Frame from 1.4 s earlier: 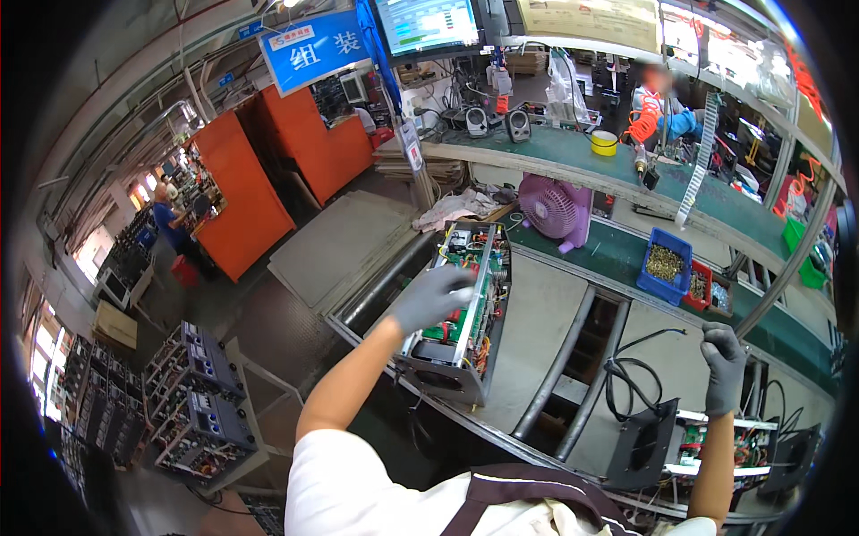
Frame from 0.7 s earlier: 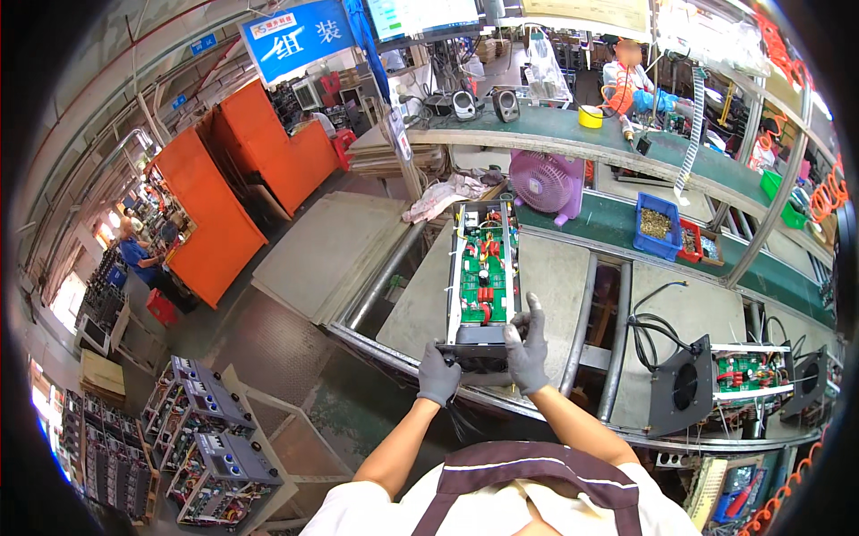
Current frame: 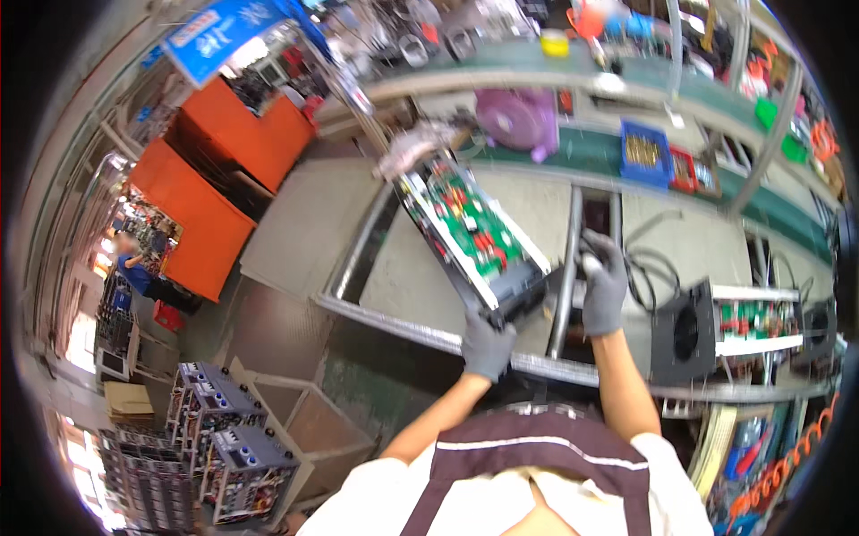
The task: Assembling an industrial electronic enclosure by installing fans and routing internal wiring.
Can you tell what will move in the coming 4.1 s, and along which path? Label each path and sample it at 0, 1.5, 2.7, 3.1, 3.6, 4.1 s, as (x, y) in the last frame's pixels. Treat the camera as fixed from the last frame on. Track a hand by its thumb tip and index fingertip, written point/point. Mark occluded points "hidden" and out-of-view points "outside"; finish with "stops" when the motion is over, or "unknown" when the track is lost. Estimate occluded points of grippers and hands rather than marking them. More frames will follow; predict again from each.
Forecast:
open gray electronic enclosure: (470, 239) (504, 253) (551, 295) (513, 283) (659, 422) (659, 422)
right hand: (587, 259)/(590, 235) (520, 292)/(532, 279) (546, 269)/(538, 256) (633, 427)/(636, 417) outside outside

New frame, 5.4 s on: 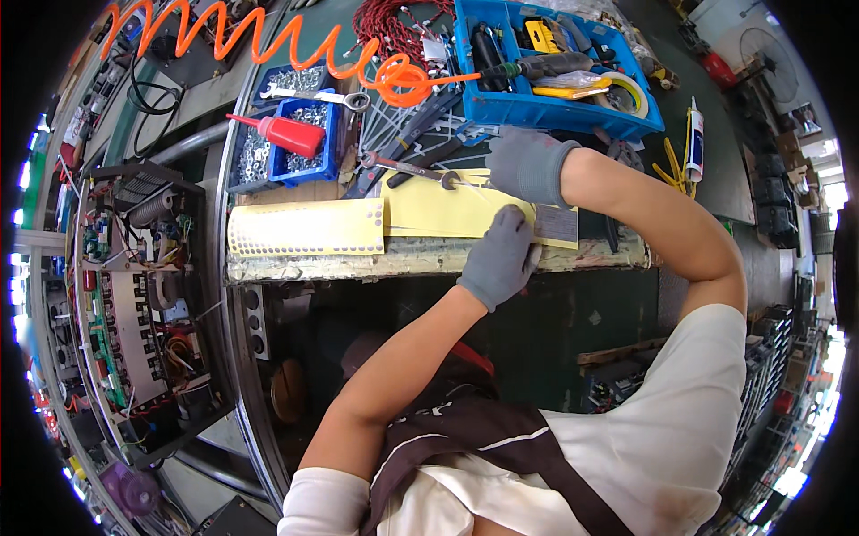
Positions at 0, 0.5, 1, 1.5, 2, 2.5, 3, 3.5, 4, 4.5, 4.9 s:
yellow label backing sheet: (463, 208) (473, 213) (516, 229) (395, 328) (365, 500) outside outside hidden hidden hidden hidden
silver rectangular label: hidden hidden hidden (505, 349) (366, 478) (431, 535) outside outside (258, 512) stops
left hand: (536, 248)/(529, 230) (551, 239)/(540, 211) (575, 252)/(571, 241) (473, 350)/(463, 343) (372, 511)/(369, 506) outside outside outside (301, 532)/(296, 535) (264, 522)/(269, 524) (263, 524)/(268, 522)
right hand: (520, 179)/(522, 179) (581, 144)/(563, 130) (568, 177)/(553, 183) (440, 316)/(418, 284) (360, 463)/(362, 467) (351, 529)/(353, 535) (327, 521)/(330, 519) outside (247, 507)/(244, 503) stops

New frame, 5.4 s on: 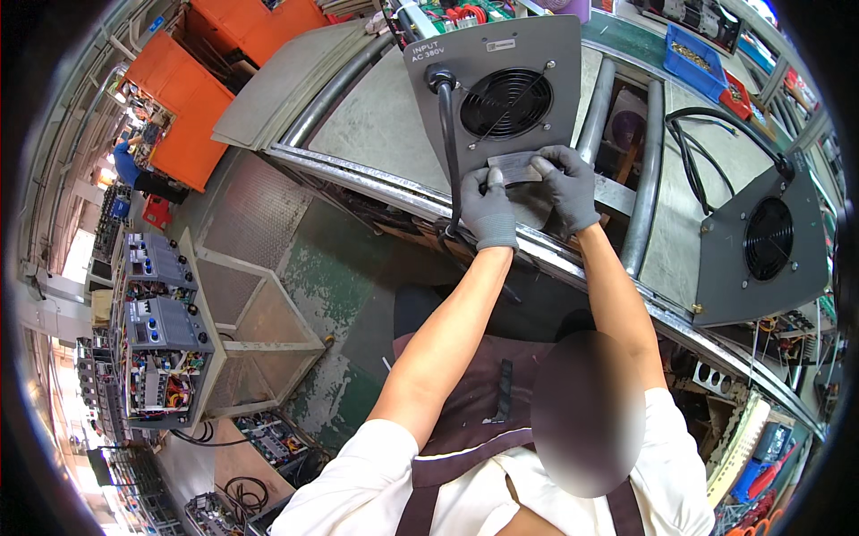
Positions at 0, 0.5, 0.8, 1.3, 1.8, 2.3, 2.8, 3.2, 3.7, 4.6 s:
left hand: (495, 167)/(493, 173) (494, 166)/(492, 170) (496, 166)/(492, 170) (497, 172)/(493, 174) (501, 167)/(497, 177) (503, 168)/(495, 173) (494, 164)/(494, 170) (493, 163)/(492, 169) (492, 161)/(492, 168) (475, 217)/(469, 208)
right hand: (536, 161)/(538, 156) (533, 159)/(536, 153) (528, 158)/(535, 152) (535, 164)/(542, 158) (543, 171)/(549, 165) (539, 162)/(544, 159) (532, 157)/(538, 154) (530, 156)/(537, 151) (529, 154)/(537, 151) (521, 159)/(507, 158)

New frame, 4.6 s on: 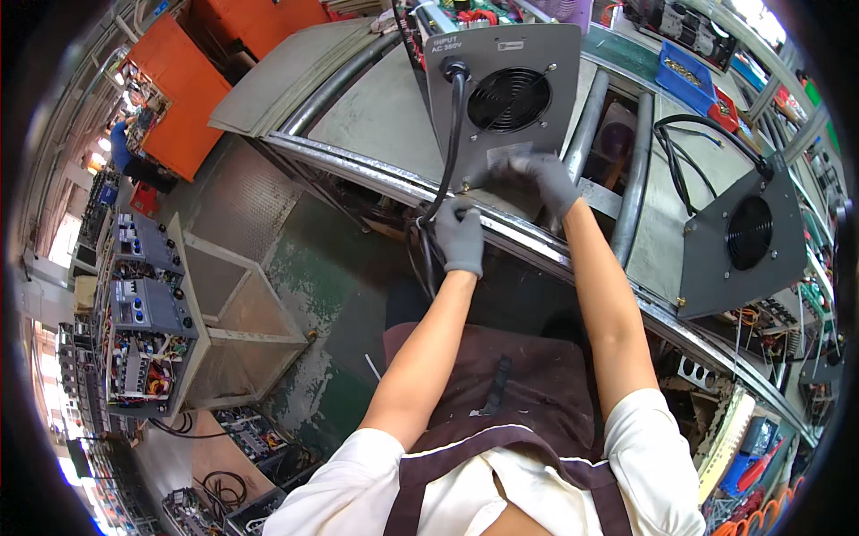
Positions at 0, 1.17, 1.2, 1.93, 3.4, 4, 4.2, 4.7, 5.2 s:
open gray electronic enclosure: (494, 78) (455, 80) (454, 81) (454, 77) (499, 81) (478, 76) (473, 73) (446, 75) (449, 74)
silver rectangular label: (509, 157) (470, 177) (470, 177) hidden hidden hidden hidden hidden hidden
red glue bottle: (754, 473) (754, 473) (754, 473) (754, 473) (754, 473) (764, 481) (773, 440) (609, 208) (546, 162)
left hand: (469, 211)/(463, 202) (385, 96)/(412, 112) (378, 95)/(403, 113) (301, 60)/(314, 68) (405, 28)/(400, 23) (358, 15)/(363, 6) (366, 12)/(364, 13) (369, 5)/(368, 21) (366, 11)/(363, 24)
right hand: (516, 157)/(503, 155) (525, 115)/(531, 118) (519, 122)/(527, 121) (384, 211)/(394, 160) (735, 488)/(748, 492) (761, 482)/(760, 487) (774, 458)/(782, 427) (679, 243)/(645, 227) (567, 173)/(571, 161)

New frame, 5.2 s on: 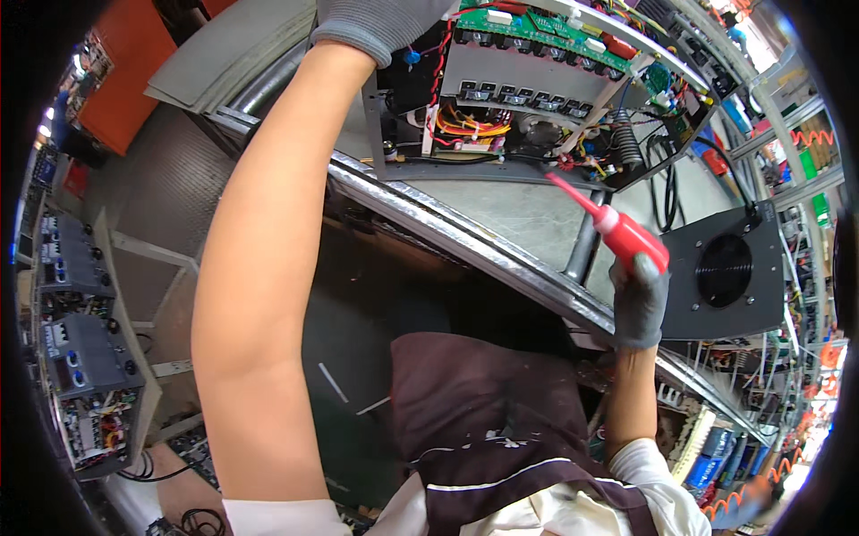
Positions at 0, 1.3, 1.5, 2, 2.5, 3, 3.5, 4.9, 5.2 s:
open gray electronic enclosure: (530, 87) (515, 96) (516, 96) (513, 96) (513, 96) (503, 94) (496, 93) stops
red glue bottle: (628, 240) (473, 202) (477, 203) (484, 200) (529, 199) (556, 176) (547, 169) (546, 171) (565, 180)
left hand: outside outside outside outside outside outside outside outside (504, 171)/(520, 146)
right hand: (642, 253)/(632, 227) (482, 231)/(488, 195) (484, 231)/(491, 195) (495, 224)/(504, 194) (520, 220)/(542, 194) (566, 174)/(572, 176) (561, 167)/(570, 168) (564, 170)/(566, 168) (580, 178)/(575, 173)

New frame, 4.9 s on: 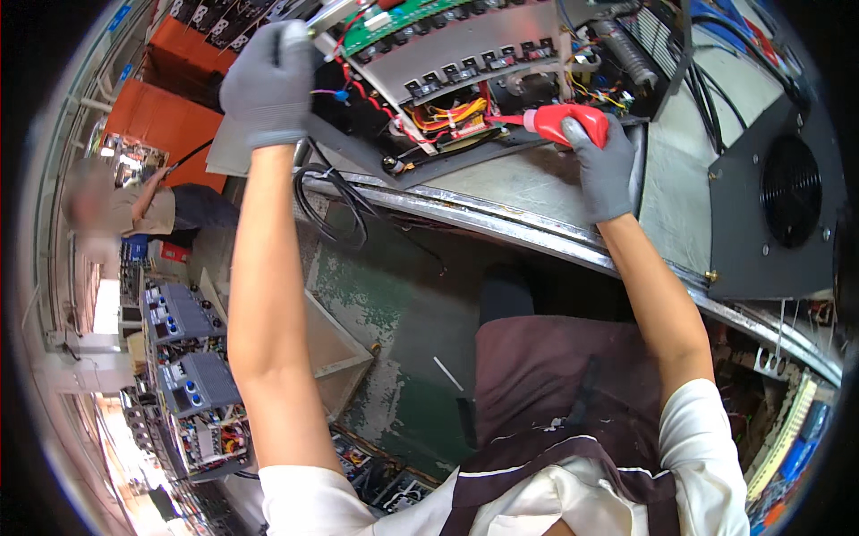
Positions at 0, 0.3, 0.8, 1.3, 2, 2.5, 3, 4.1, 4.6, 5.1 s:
red glue bottle: (564, 125) (582, 127) (603, 123) (606, 122) (526, 95) (499, 113) hidden (517, 98) (537, 123) (525, 103)
left hand: (308, 25)/(292, 22) (491, 149)/(490, 118) (499, 142)/(484, 115) (488, 154)/(480, 126) (467, 163)/(465, 148) (467, 159)/(465, 146) (465, 158)/(467, 148) (475, 162)/(476, 143) (484, 162)/(474, 123) (479, 164)/(482, 134)
right hand: (568, 120)/(577, 114) (591, 121)/(591, 116) (620, 116)/(616, 113) (627, 111)/(615, 108) (517, 95)/(539, 78) (502, 97)/(524, 78) (503, 86)/(530, 69) (503, 103)/(523, 82) (526, 131)/(538, 101) (519, 105)/(534, 83)

